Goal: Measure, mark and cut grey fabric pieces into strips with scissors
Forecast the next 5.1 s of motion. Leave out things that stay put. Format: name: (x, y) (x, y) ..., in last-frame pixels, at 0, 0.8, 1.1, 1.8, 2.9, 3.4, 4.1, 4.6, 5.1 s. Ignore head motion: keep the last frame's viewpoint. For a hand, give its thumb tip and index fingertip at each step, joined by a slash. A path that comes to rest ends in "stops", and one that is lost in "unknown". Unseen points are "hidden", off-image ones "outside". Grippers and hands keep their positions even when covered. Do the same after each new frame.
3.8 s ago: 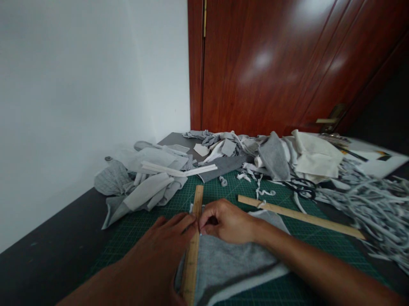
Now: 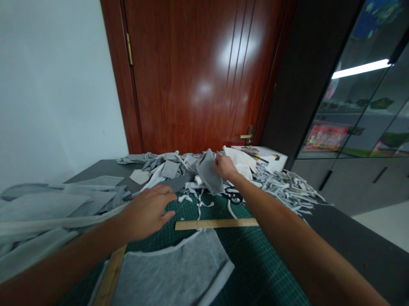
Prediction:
dark grey fabric piece: (176, 183) (168, 188) (165, 187) (138, 173) (137, 191) stops
black-handled scissors: (232, 196) (228, 183) (232, 171) (234, 164) (216, 197) stops
bunch of thin grey fabric strips: (281, 189) (281, 189) (281, 189) (281, 189) (275, 203) (269, 189) (268, 173) (257, 185) (252, 181)
grey fabric scrap: (210, 172) (209, 169) (214, 162) (220, 151) (203, 169) stops
left hand: (173, 211)/(177, 206) (185, 196)/(193, 174) (171, 179)/(174, 178) (134, 163)/(131, 153) (201, 205)/(209, 190) (202, 202)/(210, 192) (202, 201)/(210, 193) (198, 202)/(207, 191) (180, 200)/(188, 189)
right hand: (211, 173)/(212, 167) (229, 187)/(228, 181) (233, 175)/(232, 169) (236, 170)/(237, 165) (248, 188)/(246, 181) (253, 172)/(254, 168) (257, 151)/(259, 149) (237, 186)/(238, 180) (234, 197)/(234, 189)

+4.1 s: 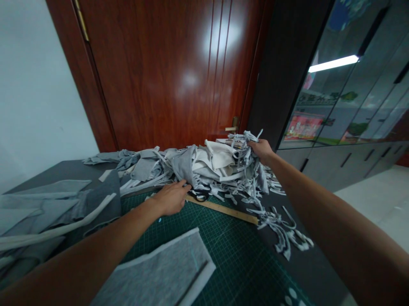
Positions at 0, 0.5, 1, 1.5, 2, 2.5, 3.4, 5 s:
dark grey fabric piece: (104, 197) (104, 197) (104, 197) (104, 197) (92, 210) (98, 208) (102, 206) (81, 183)
bunch of thin grey fabric strips: (251, 166) (241, 179) (235, 177) (232, 184) (237, 187) stops
left hand: (183, 200)/(192, 191) (178, 203)/(188, 189) (155, 203)/(166, 189) (101, 218)/(111, 206) (90, 221)/(97, 217) (94, 225)/(100, 221) (98, 228)/(104, 227) (64, 185)/(54, 184)
right hand: (240, 144)/(241, 142) (220, 182)/(221, 175) (216, 193)/(217, 185) (216, 194)/(217, 185) (154, 223)/(154, 214) (152, 226)/(151, 217) (163, 209)/(164, 207) (163, 220)/(171, 222)

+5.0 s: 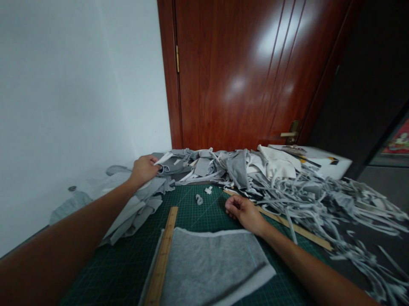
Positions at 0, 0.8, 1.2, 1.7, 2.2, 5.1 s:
wooden ruler: (162, 256) hidden hidden (164, 253) (157, 251) (209, 245)
dark grey fabric piece: (169, 165) (170, 175) stops
right hand: (223, 205)/(228, 210) (222, 202)/(224, 205) (224, 196)/(227, 201) (201, 244)/(207, 241) (195, 249)/(195, 249) unknown

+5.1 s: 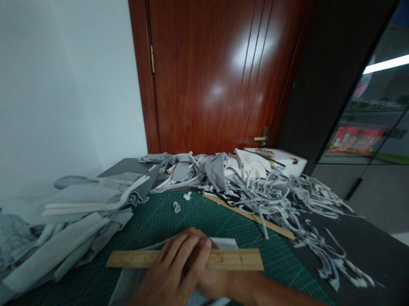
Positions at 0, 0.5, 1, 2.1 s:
grey fabric panel with white edge: hidden (178, 278) (176, 285) (153, 282)
left hand: (186, 266)/(208, 247) (189, 267)/(208, 257) (190, 275)/(206, 265) (215, 304)/outside

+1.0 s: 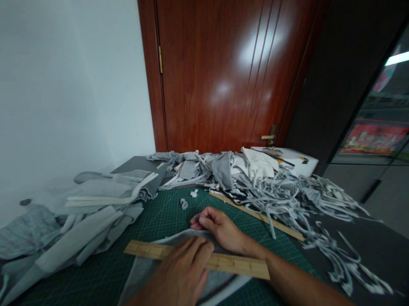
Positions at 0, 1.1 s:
grey fabric panel with white edge: (185, 274) (166, 275)
left hand: (197, 267)/(213, 259) (221, 296)/(212, 303)
right hand: (197, 218)/(200, 225) (201, 235)/(198, 241)

